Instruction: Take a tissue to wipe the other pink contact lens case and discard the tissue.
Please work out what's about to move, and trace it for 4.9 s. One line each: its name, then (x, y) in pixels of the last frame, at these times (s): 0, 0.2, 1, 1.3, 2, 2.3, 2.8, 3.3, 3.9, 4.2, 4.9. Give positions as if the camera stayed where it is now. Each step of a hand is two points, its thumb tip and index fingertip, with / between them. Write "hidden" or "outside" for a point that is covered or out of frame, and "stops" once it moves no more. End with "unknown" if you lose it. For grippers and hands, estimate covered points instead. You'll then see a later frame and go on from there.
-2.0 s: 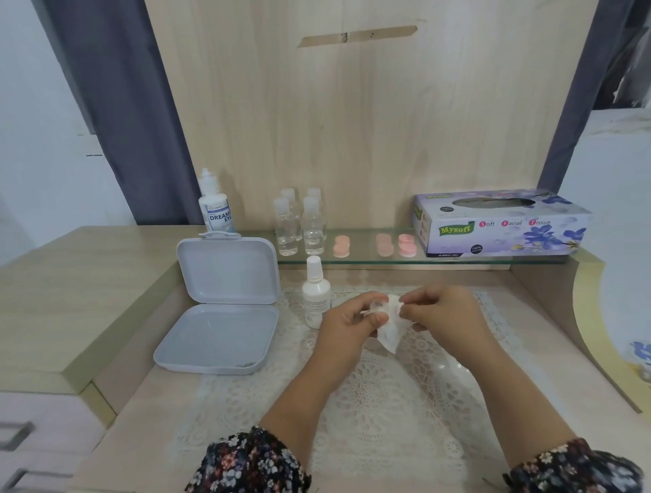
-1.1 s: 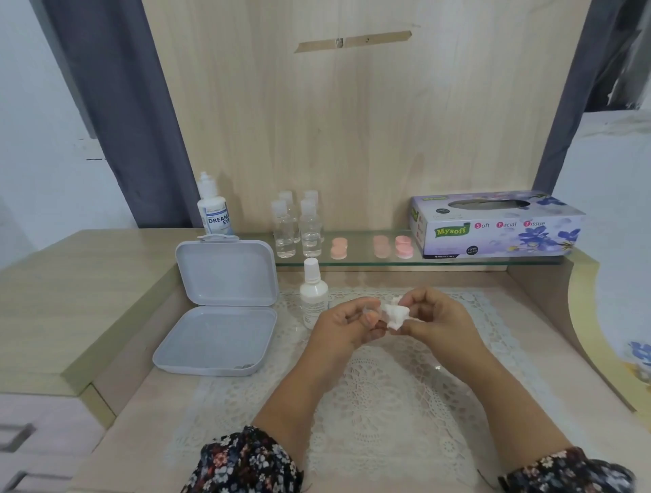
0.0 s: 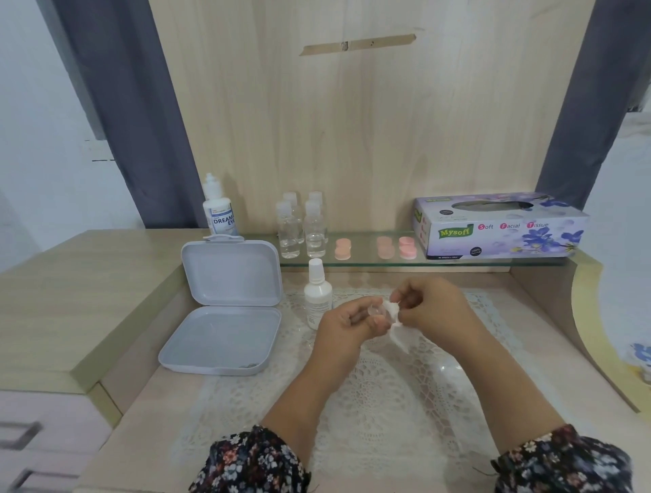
white tissue: (394, 316) (396, 322) (383, 304) (396, 302) (388, 323) (388, 321) (382, 318) (374, 306) (376, 324) (372, 334) (343, 340)
clear contact lens case base: (378, 310) (381, 320) (370, 307) (379, 308) (387, 307) (386, 310) (390, 312) (389, 313) (390, 324) (390, 329) (401, 326)
left hand: (383, 319)/(385, 301) (384, 317)/(390, 308) (372, 312)/(373, 299) (377, 313)/(378, 296) (378, 316)/(382, 300) (376, 315)/(378, 299) (371, 320)/(372, 303) (365, 306)/(375, 293) (376, 331)/(375, 320) (366, 332)/(367, 328) (342, 340)/(346, 332)
right hand: (405, 315)/(391, 306) (409, 316)/(384, 316) (382, 314)/(379, 295) (394, 311)/(394, 296) (385, 320)/(383, 294) (390, 317)/(385, 293) (392, 318)/(388, 302) (393, 317)/(394, 302) (393, 329)/(387, 315) (391, 335)/(386, 320) (393, 327)/(388, 315)

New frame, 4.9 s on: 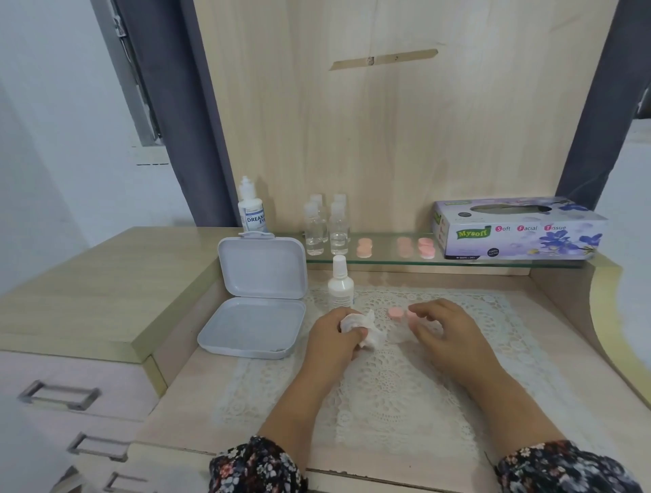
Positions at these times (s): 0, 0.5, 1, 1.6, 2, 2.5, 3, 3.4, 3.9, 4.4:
white tissue: (363, 329) (318, 323) (186, 367) outside outside outside outside outside hidden hidden
clear contact lens case base: (418, 320) (343, 323) (224, 347) (30, 465) outside outside outside (23, 470) (163, 352) (303, 302)
left hand: (362, 330)/(366, 323) (324, 326)/(327, 317) (197, 362)/(202, 355) outside/(1, 492) outside outside outside (13, 489)/outside (150, 367)/(164, 365) (294, 307)/(307, 308)
right hand: (411, 320)/(406, 310) (331, 334)/(326, 309) (210, 357)/(205, 360) (21, 473)/(10, 477) outside outside outside (17, 482)/(5, 471) (169, 352)/(152, 350) (309, 300)/(296, 298)

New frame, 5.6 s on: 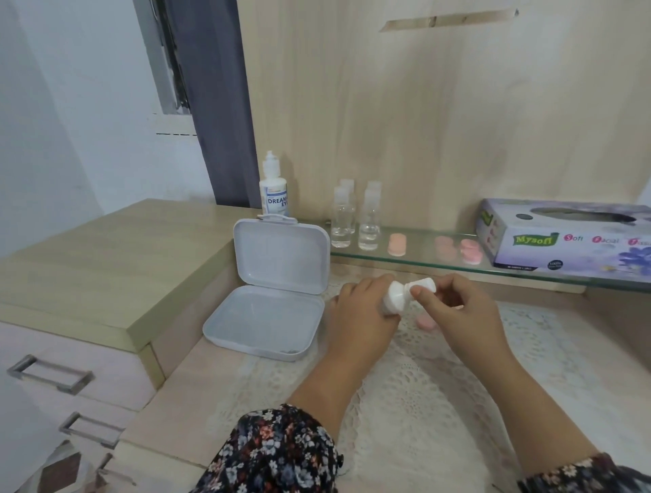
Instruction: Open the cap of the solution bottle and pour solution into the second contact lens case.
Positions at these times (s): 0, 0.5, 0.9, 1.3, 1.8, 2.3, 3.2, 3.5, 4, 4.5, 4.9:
clear contact lens case base: hidden hidden hidden hidden hidden hidden (455, 317) (464, 308) (462, 307) (456, 303) (449, 306)
white solution bottle: (388, 300) (386, 298) (385, 297) (383, 298) (375, 291) (373, 289) (385, 287) (384, 281) (385, 278) (376, 272) (369, 272)
white bottle cap: (421, 289) (418, 290) (418, 287) (417, 289) (425, 293) (397, 316) stops
left hand: (398, 309)/(397, 284) (392, 307)/(394, 286) (391, 307)/(393, 284) (389, 309)/(391, 290) (385, 308)/(379, 280) (388, 305)/(379, 274) (398, 303)/(396, 279) (408, 292)/(393, 254) (388, 272)/(381, 275) (377, 274)/(377, 269) (368, 263)/(369, 268)
right hand: (416, 288)/(421, 287) (429, 281)/(425, 264) (424, 290)/(425, 261) (411, 289)/(427, 263) (425, 293)/(433, 268) (406, 305)/(403, 300) (449, 321)/(451, 308) (454, 313)/(455, 299) (450, 309)/(453, 296) (446, 306)/(448, 292) (440, 308)/(441, 295)

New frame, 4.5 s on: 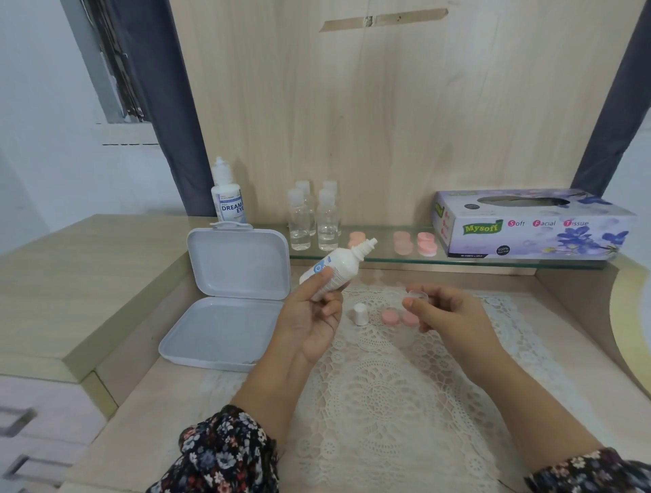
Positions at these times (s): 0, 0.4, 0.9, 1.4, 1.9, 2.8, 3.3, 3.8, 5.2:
clear contact lens case base: (413, 296) (407, 299) (403, 300) stops
left hand: (334, 274)/(336, 269) (324, 264)/(327, 269) (339, 269)/(337, 278) (336, 259)/(339, 271) stops
right hand: (404, 299)/(405, 285) (398, 302)/(399, 288) (396, 304)/(396, 290) (391, 308)/(394, 295) stops

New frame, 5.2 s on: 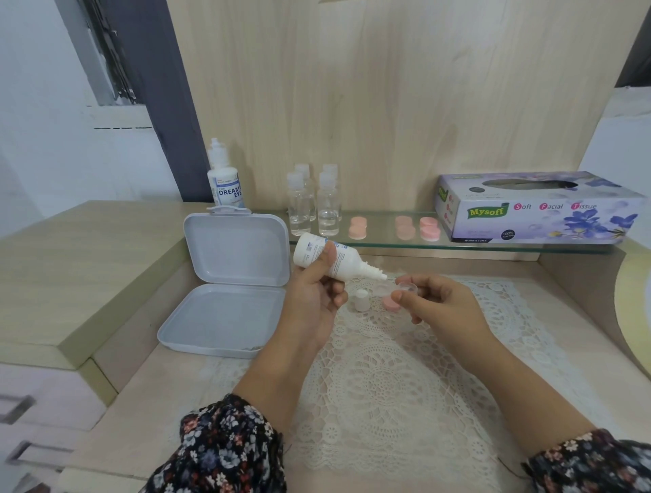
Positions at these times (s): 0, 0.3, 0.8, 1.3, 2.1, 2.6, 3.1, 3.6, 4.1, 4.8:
white solution bottle: (333, 258) (331, 258) (332, 257) (329, 257) (330, 258) (331, 259) (339, 261) (345, 262) stops
left hand: (336, 246)/(341, 254) (335, 244)/(334, 249) (335, 245)/(334, 250) (332, 244)/(337, 252) (335, 244)/(339, 254) (335, 245)/(340, 255) (343, 247)/(351, 256) (351, 251)/(352, 256) stops
right hand: (393, 293)/(395, 280) (393, 293)/(395, 280) (393, 294)/(394, 282) (393, 293)/(394, 281) (393, 293)/(394, 281) (394, 292)/(395, 281) (383, 303)/(388, 287) stops

